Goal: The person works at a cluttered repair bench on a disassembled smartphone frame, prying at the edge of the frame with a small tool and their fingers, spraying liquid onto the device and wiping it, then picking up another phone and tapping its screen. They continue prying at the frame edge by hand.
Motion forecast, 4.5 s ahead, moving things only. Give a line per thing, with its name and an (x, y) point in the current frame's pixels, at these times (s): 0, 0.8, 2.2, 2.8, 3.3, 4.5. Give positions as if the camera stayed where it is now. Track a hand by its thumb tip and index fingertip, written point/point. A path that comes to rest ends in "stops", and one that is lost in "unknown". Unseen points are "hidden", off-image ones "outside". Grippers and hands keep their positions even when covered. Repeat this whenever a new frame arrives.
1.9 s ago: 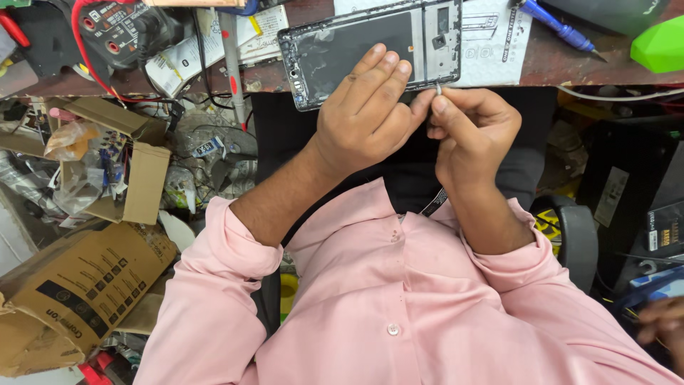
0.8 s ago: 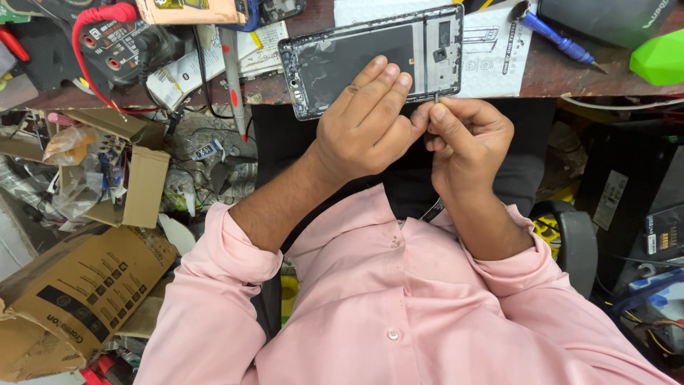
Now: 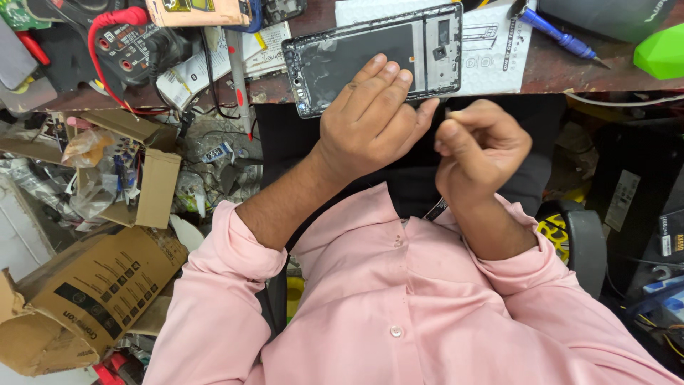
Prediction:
black and silver smartphone frame: (373, 59) (396, 64) (417, 82) (416, 83) (418, 74) (405, 83)
small thin metal blade: (447, 112) (518, 82) (543, 112) (535, 108) (545, 98) hidden
left hand: (431, 98)/(403, 104) (458, 96)/(465, 84) (481, 112)/(510, 95) (464, 125)/(456, 127) (469, 150)/(455, 152) (469, 145)/(460, 119)
right hand: (448, 123)/(456, 120) (517, 87)/(527, 86) (533, 121)/(549, 114) (533, 117)/(545, 107) (543, 108)/(553, 97) (512, 120)/(526, 112)

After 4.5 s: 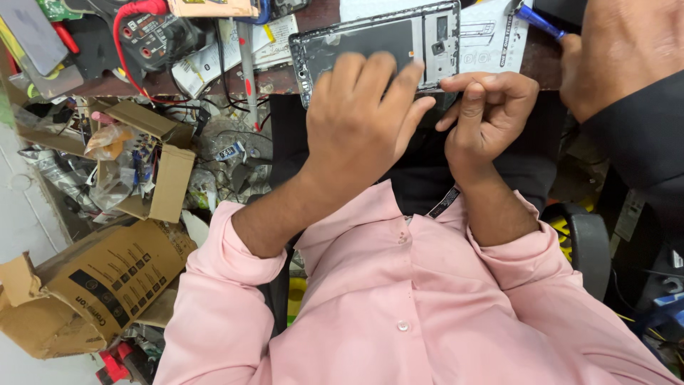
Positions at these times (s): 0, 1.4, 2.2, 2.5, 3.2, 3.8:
black and silver smartphone frame: (375, 51) (388, 54) (351, 63) (316, 65) (296, 62) (308, 65)
small thin metal blade: hidden hidden hidden hidden (346, 34) (363, 41)
left hand: (424, 105)/(412, 75) (446, 37)/(442, 32) (398, 171)/(388, 169) (366, 180)/(340, 167) (319, 114)/(299, 21) (313, 122)/(307, 32)
right hand: (475, 88)/(489, 80) (491, 86)/(504, 79) (451, 97)/(465, 90) (406, 90)/(419, 88) (356, 45)/(353, 25) (377, 51)/(376, 45)

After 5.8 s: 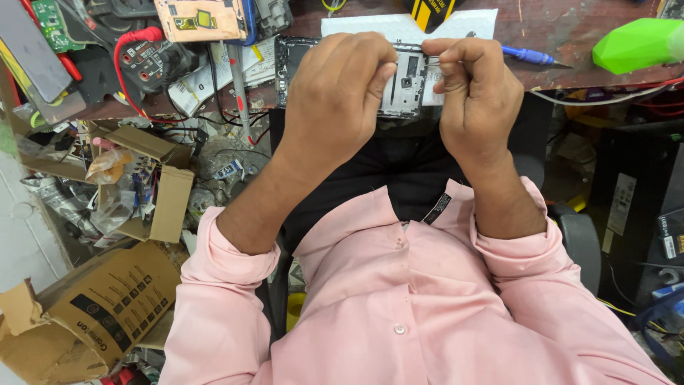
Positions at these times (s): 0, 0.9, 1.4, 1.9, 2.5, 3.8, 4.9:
black and silver smartphone frame: (352, 77) (349, 74) (337, 75) (337, 75) (337, 75) (343, 60) (344, 59)
left hand: (392, 71)/(384, 59) (359, 101)/(373, 93) (373, 152)/(356, 156) (358, 173)/(340, 167) (357, 162)/(360, 158) (392, 96)/(377, 24) (398, 96)/(379, 39)
right hand: (447, 53)/(452, 56) (445, 46)/(449, 50) (437, 47)/(441, 53) (411, 48)/(418, 54) (404, 58)/(405, 64) (404, 49)/(405, 37) (406, 45)/(407, 36)

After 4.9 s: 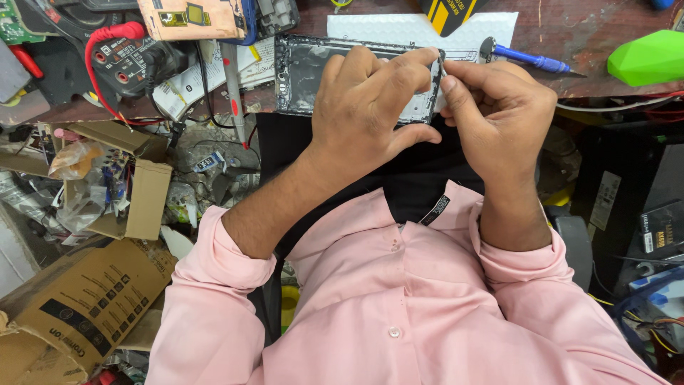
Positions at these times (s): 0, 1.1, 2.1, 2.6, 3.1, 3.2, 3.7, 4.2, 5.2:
black and silver smartphone frame: (358, 80) (381, 97) (378, 112) (378, 112) (378, 112) (378, 112) (378, 112) (385, 107) (416, 98)
small thin metal blade: (442, 71) (465, 91) (582, 69) (560, 69) (560, 69) (560, 69) (560, 69) hidden hidden
green spray bottle with white trigger: (659, 58) (659, 58) (659, 58) (659, 58) (653, 96) (628, 126) (400, 183) (421, 146) (479, 131)
left hand: (437, 140)/(424, 76) (462, 80)/(485, 57) (431, 94)/(452, 85) (397, 116)/(419, 112) (371, 114)/(381, 112) (365, 115)/(379, 109) (318, 112)/(317, 106) (290, 117)/(287, 114) (231, 142)/(228, 151)
right hand: (447, 77)/(449, 66) (484, 106)/(487, 96) (611, 88)/(622, 80) outside outside (649, 168)/(643, 149) (382, 207)/(391, 204) (408, 173)/(416, 170) (441, 166)/(455, 156)

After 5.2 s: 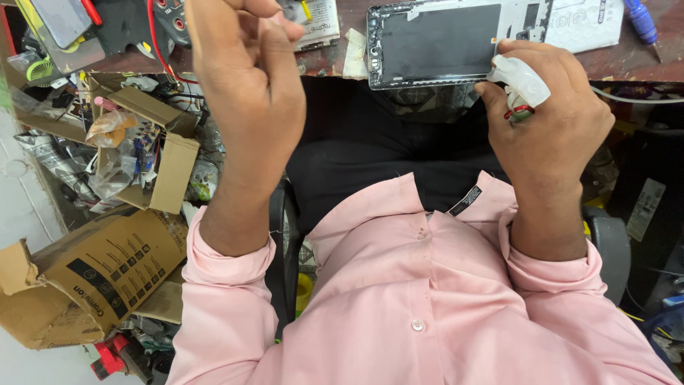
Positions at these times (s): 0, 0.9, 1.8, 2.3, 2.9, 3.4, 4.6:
black and silver smartphone frame: (460, 41) (458, 45) (419, 42) (444, 91) stops
green spray bottle with white trigger: (519, 98) (521, 107) (608, 78) (531, 140) (558, 178) (537, 154) outside
left hand: (272, 10)/(268, 15) (197, 130)/(173, 115) (324, 144)/(313, 120) (414, 203)/(415, 188) (436, 186)/(431, 181) (426, 163)/(423, 157) (486, 205)/(443, 187)
right hand: (485, 89)/(505, 68) (480, 90)/(501, 75) (569, 54)/(599, 41) (501, 132)/(523, 111) (539, 179)/(559, 156) (527, 158)/(542, 140) outside

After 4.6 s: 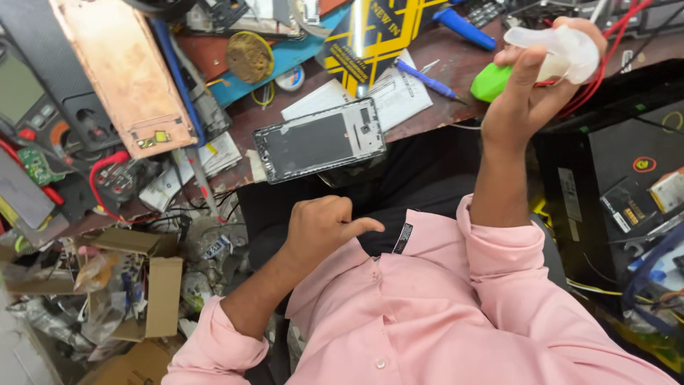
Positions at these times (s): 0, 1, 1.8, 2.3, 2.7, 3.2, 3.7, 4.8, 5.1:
small thin metal blade: hidden hidden hidden hidden hidden hidden (444, 143) (511, 143) (436, 167)
green spray bottle with white trigger: (531, 71) (537, 57) stops
blue precision screwdriver: (427, 80) (427, 80) (434, 82) (440, 62) (465, 74) stops
left hand: (381, 227)/(338, 223) (356, 209)/(329, 210) (328, 209)/(327, 207) (342, 225)/(336, 216) (346, 224)/(337, 219) (352, 219)/(342, 217) (407, 195)/(402, 191) (466, 180)/(464, 170) (268, 248)/(262, 255)

